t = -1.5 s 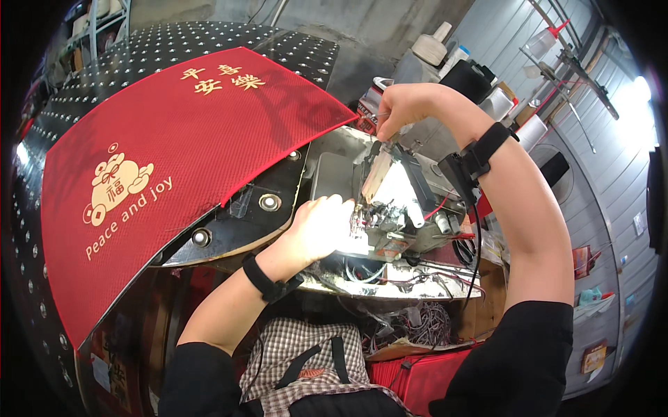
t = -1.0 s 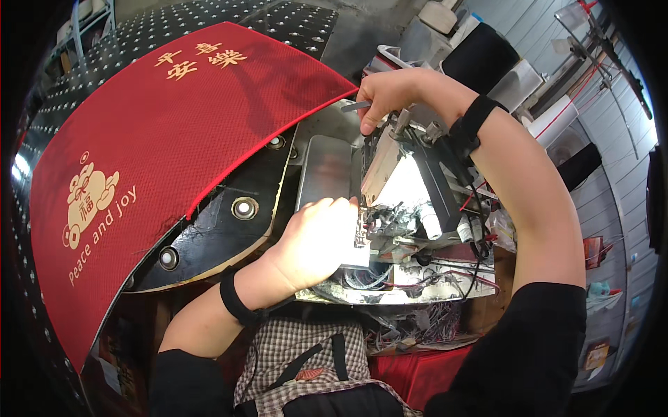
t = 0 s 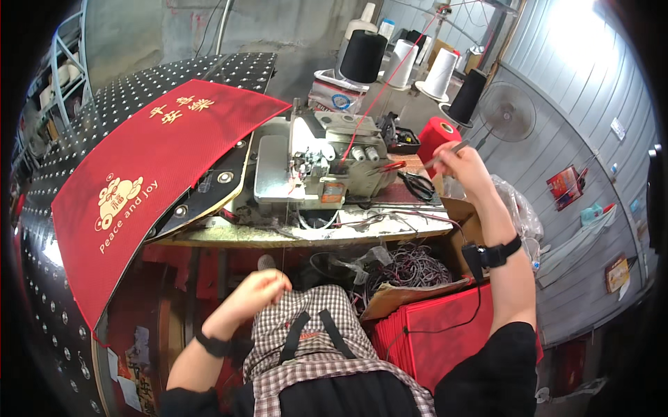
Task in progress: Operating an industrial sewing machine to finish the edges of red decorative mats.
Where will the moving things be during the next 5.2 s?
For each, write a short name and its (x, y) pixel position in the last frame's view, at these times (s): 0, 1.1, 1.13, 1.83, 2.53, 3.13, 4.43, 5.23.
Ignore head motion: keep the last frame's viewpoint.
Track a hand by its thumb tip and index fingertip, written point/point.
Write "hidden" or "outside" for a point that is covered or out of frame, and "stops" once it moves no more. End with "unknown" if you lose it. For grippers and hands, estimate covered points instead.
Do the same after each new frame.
red mat with gold 平安喜樂 print: (146, 162) (146, 162) (146, 162) (154, 227) (166, 221) (173, 225) (194, 232) (194, 229)
left hand: (281, 281)/(285, 289) (98, 295)/(111, 283) (95, 295)/(107, 283) (127, 405)/(113, 371) (87, 367)/(87, 341) (88, 355)/(87, 331) (108, 360)/(111, 331) (112, 373)/(104, 354)
right hand: (438, 150)/(434, 155) (384, 109)/(403, 108) (391, 107)/(407, 104) (235, 253)/(226, 231) (264, 197)/(268, 182) (256, 182)/(252, 172) (290, 234)/(292, 209) (292, 279)/(303, 249)

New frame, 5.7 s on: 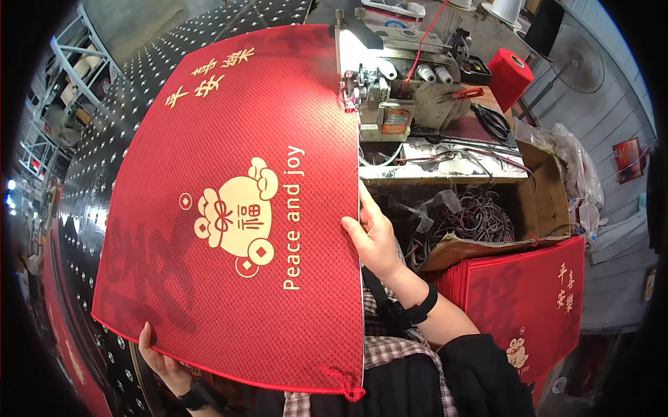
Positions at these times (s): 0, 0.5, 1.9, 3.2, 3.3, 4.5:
red mat with gold 平安喜樂 print: (240, 167) (246, 133) (261, 69) (248, 38) (250, 39) (253, 42)
dark red lighter: hidden hidden hidden (325, 125) (324, 124) (307, 115)
left hand: (149, 327)/(147, 307) (145, 289)/(144, 273) (174, 119)/(176, 116) (294, 86)/(299, 81) (295, 88)/(300, 82) (294, 87)/(299, 74)
right hand: (347, 218)/(361, 180) (348, 165)/(356, 133) (368, 135)/(368, 129) (325, 119)/(311, 123) (327, 113)/(310, 121) (316, 95)/(300, 115)

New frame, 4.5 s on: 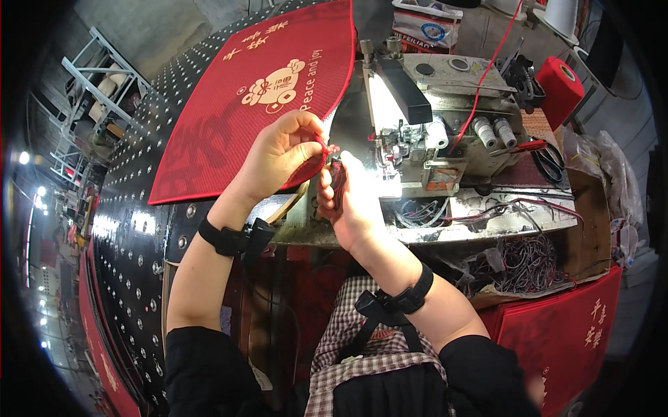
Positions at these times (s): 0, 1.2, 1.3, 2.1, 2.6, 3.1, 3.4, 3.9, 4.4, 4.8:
red mat with gold 平安喜樂 print: (261, 89) (219, 85) (197, 90) (182, 262) (181, 269) (181, 269) (181, 269) (169, 258) (176, 268) (196, 252)
dark red lighter: (336, 179) (361, 251) (364, 260) (337, 293) (298, 298) (267, 301) (266, 300) (293, 207) (323, 149) (326, 240)
left hand: (317, 147)/(322, 131) (213, 148)/(207, 151) (137, 161)/(137, 165) (226, 338)/(232, 325) (277, 326)/(285, 317) (278, 325)/(286, 316) (287, 330)/(288, 319) (216, 319)/(207, 294) (254, 298)/(254, 266) (283, 281)/(284, 253)
right hand: (346, 153)/(328, 180) (357, 262)/(353, 235) (360, 270)/(354, 245) (339, 299)/(325, 289) (274, 293)/(288, 295) (262, 297)/(274, 294) (263, 295)/(272, 291) (271, 214)/(271, 191) (290, 140)/(285, 131) (303, 247)/(307, 255)

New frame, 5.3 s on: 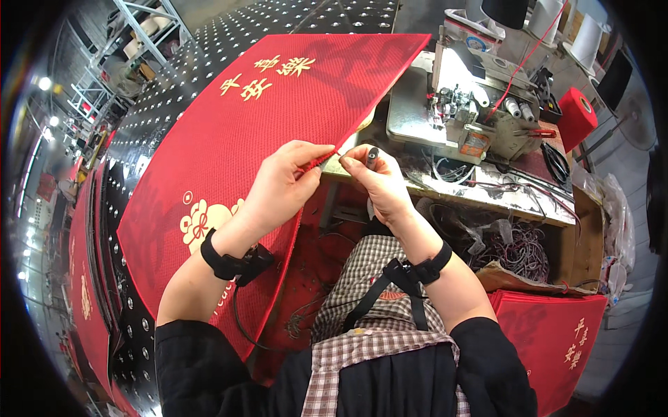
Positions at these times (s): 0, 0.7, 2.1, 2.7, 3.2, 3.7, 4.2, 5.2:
red mat with gold 平安喜樂 print: (240, 146) (220, 151) (222, 186) (584, 273) (522, 354) (528, 361) (535, 366) (537, 350)
dark red lighter: (372, 160) (327, 156) (324, 67) hidden outside outside outside (482, 314)
left hand: (317, 169)/(331, 149) (298, 160)/(311, 136) (126, 264)/(131, 261) (129, 53)/(139, 39) (459, 364)/(463, 353) (497, 294)/(494, 283) (500, 283)/(496, 282) (206, 195)/(206, 177)
right hand: (347, 161)/(346, 162) (334, 128)/(314, 143) (318, 80)/(314, 61) unknown

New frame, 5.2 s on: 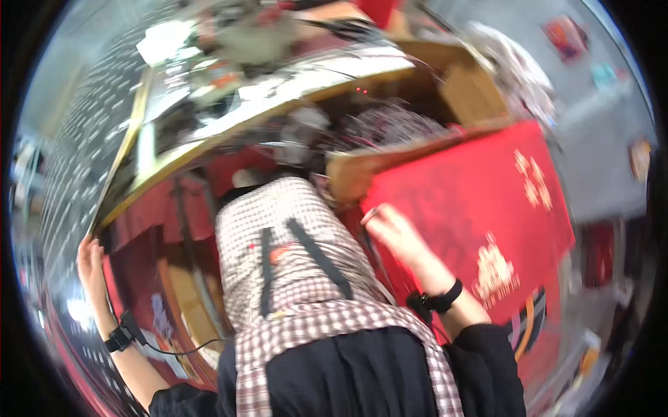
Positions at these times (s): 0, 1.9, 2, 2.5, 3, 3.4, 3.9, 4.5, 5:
red mat with gold 好事 print: (118, 251) (118, 251) (118, 251) (118, 251) (124, 314) (135, 280) (138, 253) (134, 211) (131, 164)
dark red lighter: (368, 217) (415, 195) (416, 196) (426, 191) (177, 157) (223, 98) (228, 82) (228, 100) (244, 199)
left hand: (95, 247)/(92, 236) (243, 257)/(243, 246) (242, 256)/(242, 245) (239, 257)/(240, 246) (154, 375)/(148, 358) (138, 397)/(131, 376) (161, 397)/(147, 376) (136, 336)/(127, 331) (105, 279)/(106, 268)
right hand: (371, 225)/(371, 223) (418, 198)/(410, 183) (418, 198)/(409, 184) (418, 196)/(418, 188) (165, 172)/(160, 147) (201, 117)/(202, 102) (203, 95)/(207, 84) (209, 113)/(214, 93) (222, 220)/(219, 172)

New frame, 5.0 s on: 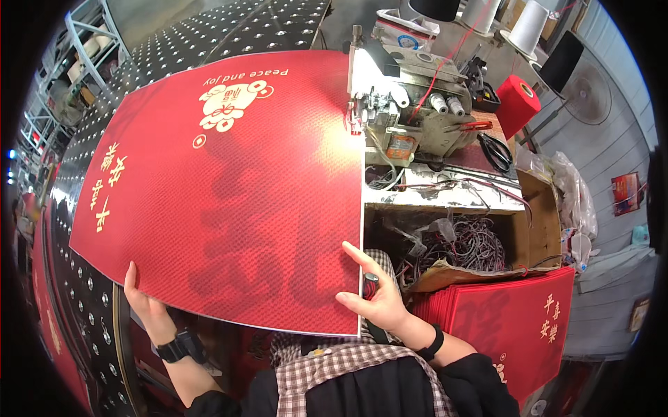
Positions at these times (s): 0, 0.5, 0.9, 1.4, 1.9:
red mat with gold 好事 print: (230, 172) (244, 118) (249, 88) (260, 70) (252, 71)
dark red lighter: (369, 286) (373, 220) (374, 176) (340, 162) (339, 156)
left hand: (131, 263)/(136, 250) (139, 184)/(144, 173) (157, 140)/(162, 133) (177, 118)/(179, 115) (178, 115)/(180, 112)
right hand: (338, 296)/(347, 245) (343, 227)/(354, 187) (348, 174)/(348, 157) (336, 169)/(345, 127) (338, 165)/(344, 123)

